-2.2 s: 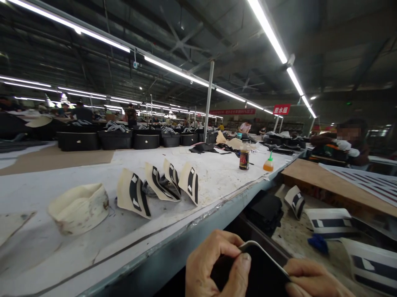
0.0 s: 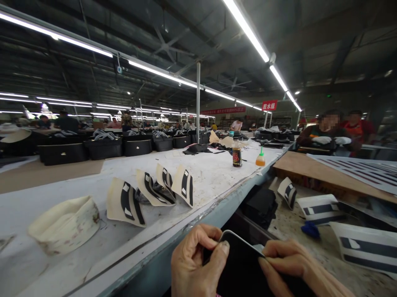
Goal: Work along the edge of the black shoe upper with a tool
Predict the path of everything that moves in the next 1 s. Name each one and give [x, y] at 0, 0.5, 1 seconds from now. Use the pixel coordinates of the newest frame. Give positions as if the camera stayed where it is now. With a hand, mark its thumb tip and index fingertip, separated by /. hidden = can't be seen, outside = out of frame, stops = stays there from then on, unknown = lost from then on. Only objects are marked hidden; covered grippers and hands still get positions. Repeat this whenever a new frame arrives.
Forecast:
black shoe upper with white edge: [241, 268] [246, 270] [249, 273]
left hand: [226, 242]/[217, 260] [232, 261]/[227, 248] [231, 247]/[237, 255]

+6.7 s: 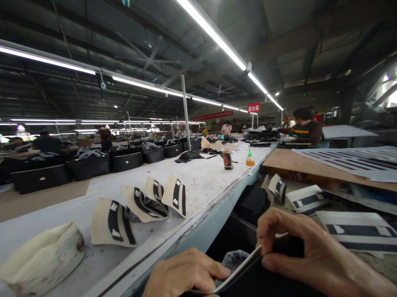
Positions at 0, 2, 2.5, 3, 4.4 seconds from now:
black shoe upper with white edge: [257, 277] [241, 262] [247, 264] [254, 269] [251, 269]
right hand: [269, 256]/[262, 246] [252, 241]/[248, 254] [253, 240]/[248, 251] [252, 241]/[250, 254] [249, 239]/[247, 244]

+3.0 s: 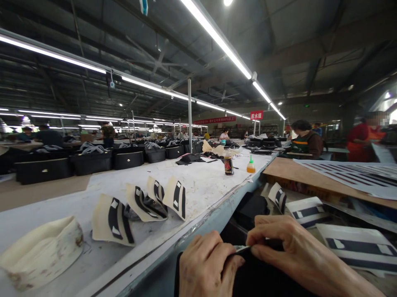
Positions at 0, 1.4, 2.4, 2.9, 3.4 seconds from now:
black shoe upper with white edge: [254, 275] [252, 275] [249, 282] [255, 287] [252, 293]
left hand: [233, 251]/[234, 258] [229, 254]/[235, 261] [230, 269]/[240, 272] [233, 274]/[239, 281] unknown
right hand: [253, 247]/[251, 260] [251, 245]/[249, 250] [249, 253]/[247, 254] [249, 255]/[243, 250] [246, 270]/[241, 267]

